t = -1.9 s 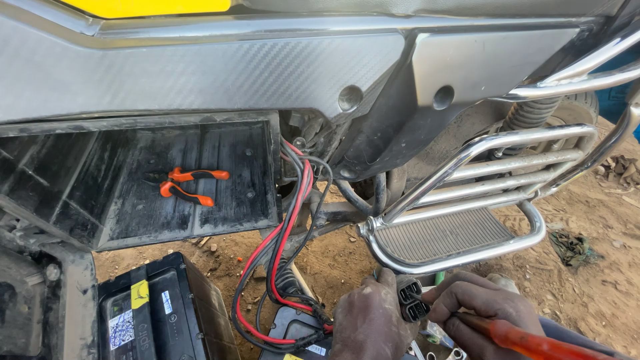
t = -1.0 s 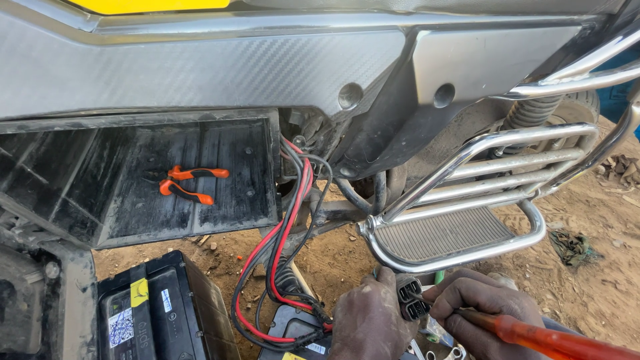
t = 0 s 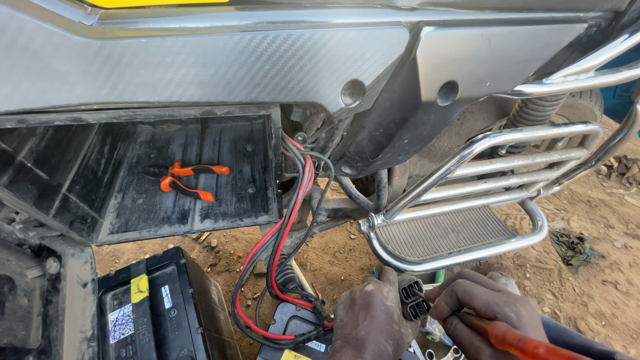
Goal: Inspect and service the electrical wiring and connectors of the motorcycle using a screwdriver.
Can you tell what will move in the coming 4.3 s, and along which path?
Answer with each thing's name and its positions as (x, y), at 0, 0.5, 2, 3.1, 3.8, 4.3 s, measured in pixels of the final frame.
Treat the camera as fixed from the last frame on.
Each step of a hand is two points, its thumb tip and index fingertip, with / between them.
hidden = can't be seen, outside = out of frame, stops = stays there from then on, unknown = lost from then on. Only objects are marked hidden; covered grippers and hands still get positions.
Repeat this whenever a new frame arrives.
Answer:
red-handled screwdriver: (510, 339) (535, 325) (510, 338) (535, 327) (529, 322) (516, 330)
right hand: (441, 315)/(440, 323) (447, 314)/(452, 324) (442, 315)/(444, 330) (459, 317)/(455, 314) (456, 318)/(452, 316) (439, 318)/(443, 320)

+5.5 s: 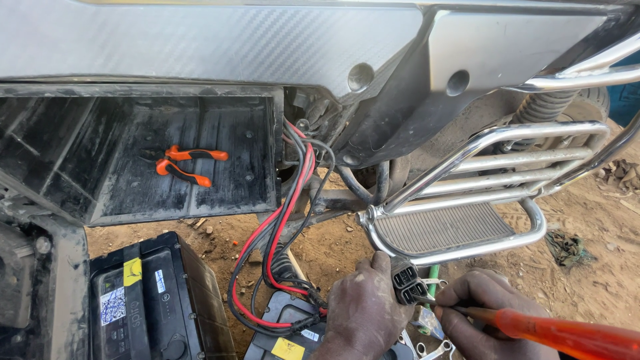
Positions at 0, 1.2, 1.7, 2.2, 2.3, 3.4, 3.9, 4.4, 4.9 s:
red-handled screwdriver: (520, 324) (511, 342) (525, 339) (528, 339) (521, 341) (509, 341) stops
right hand: (435, 310)/(441, 312) (443, 320)/(450, 321) (456, 319)/(455, 319) (460, 320)/(455, 320) (453, 318)/(452, 323) (441, 311)/(444, 319) stops

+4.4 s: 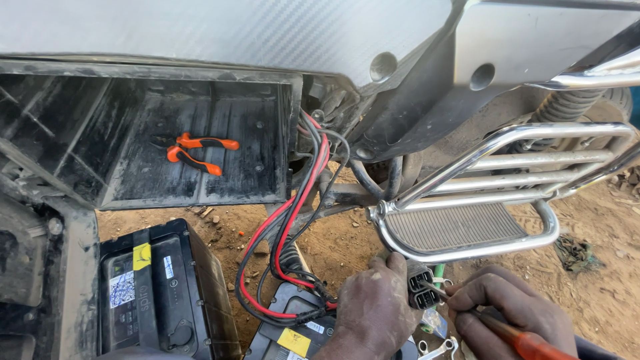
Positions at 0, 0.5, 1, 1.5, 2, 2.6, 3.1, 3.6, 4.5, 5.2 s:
red-handled screwdriver: (525, 344) (526, 344) (528, 333) (503, 339) (510, 342) (511, 341) (526, 332) (532, 331) (525, 336) (565, 313)
right hand: (452, 307)/(455, 321) (452, 305)/(454, 318) (460, 306)/(456, 300) (445, 305)/(451, 308) (448, 305)/(456, 316) (446, 306)/(457, 315) (459, 305)/(462, 305) (459, 304)/(462, 311) (453, 298)/(460, 309) (516, 288)/(495, 268)

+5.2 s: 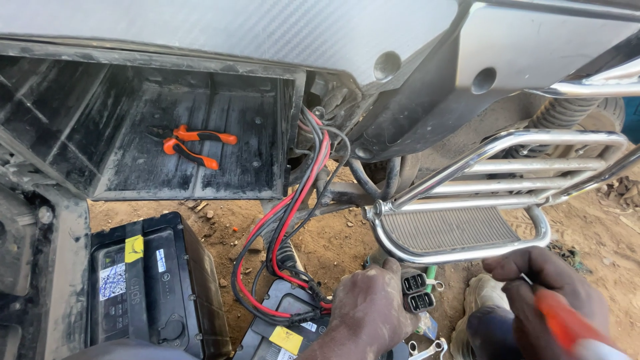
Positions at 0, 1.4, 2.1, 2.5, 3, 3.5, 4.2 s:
red-handled screwdriver: (560, 318) (491, 279) (513, 296) (514, 291) (513, 281) (513, 277) (506, 271)
pair of black multi-pin cable connectors: (417, 292) (419, 285) (430, 289) stops
left hand: (418, 313)/(393, 282) (434, 286)/(398, 269) (439, 317)/(404, 270) (438, 294)/(411, 271) (426, 313)/(403, 273) (420, 307)/(403, 273) (426, 303)/(411, 272)
right hand: (513, 292)/(493, 271) (431, 274)/(403, 265) (457, 286)/(415, 254) (452, 275)/(418, 260) (450, 265)/(421, 267) (451, 266)/(423, 264) (441, 267)/(430, 273)

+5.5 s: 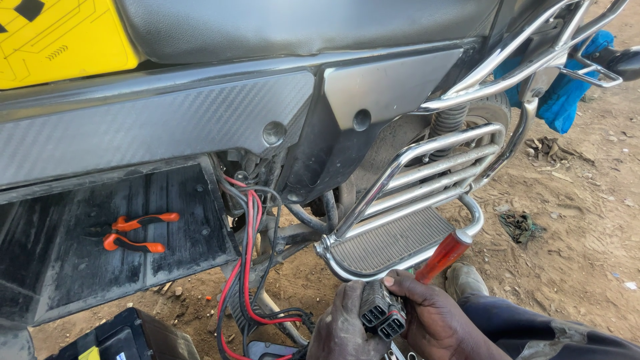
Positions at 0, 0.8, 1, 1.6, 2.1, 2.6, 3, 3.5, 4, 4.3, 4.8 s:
red-handled screwdriver: (441, 258) (455, 258) (452, 257) (450, 258) (449, 254) (430, 253) stops
pair of black multi-pin cable connectors: (381, 315) (372, 305) (373, 307) (373, 307) (376, 307) (383, 312) stops
left hand: (394, 320)/(368, 274) (389, 304)/(364, 276) (391, 307)/(364, 280) (390, 308)/(361, 280) (383, 319)/(362, 279) (395, 323)/(367, 287) (388, 321)/(361, 290) (383, 324)/(360, 293) (380, 328)/(360, 294) (383, 331)/(358, 290) (393, 318)/(362, 297)
right hand: (385, 281)/(377, 272) (396, 290)/(378, 282) (398, 297)/(381, 287) (394, 295)/(382, 285) (395, 274)/(386, 286) (387, 289)/(377, 286) (385, 289)/(371, 288) (384, 290)/(373, 287) (385, 288)/(373, 286) (384, 286)/(373, 287) (387, 290)/(390, 293)

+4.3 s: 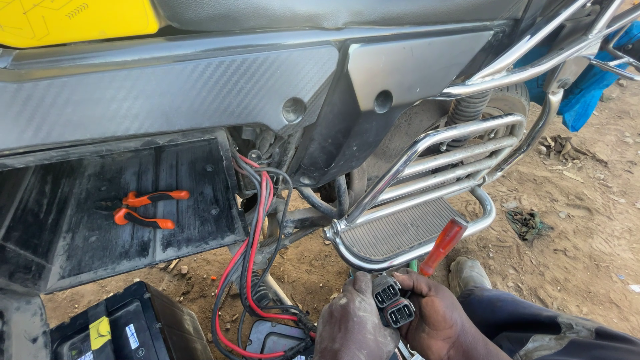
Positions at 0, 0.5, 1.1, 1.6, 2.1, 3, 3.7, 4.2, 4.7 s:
left hand: (391, 321)/(367, 279) (402, 309)/(371, 287) (394, 314)/(369, 287) (400, 310)/(369, 288) (402, 311)/(369, 286) (402, 308)/(367, 281) (393, 315)/(367, 288) (399, 309)/(368, 287) (392, 319)/(367, 283)
right hand: (394, 277)/(382, 277) (397, 281)/(400, 284) (396, 281)/(396, 281) (395, 282)/(391, 279) (393, 281)/(385, 279) stops

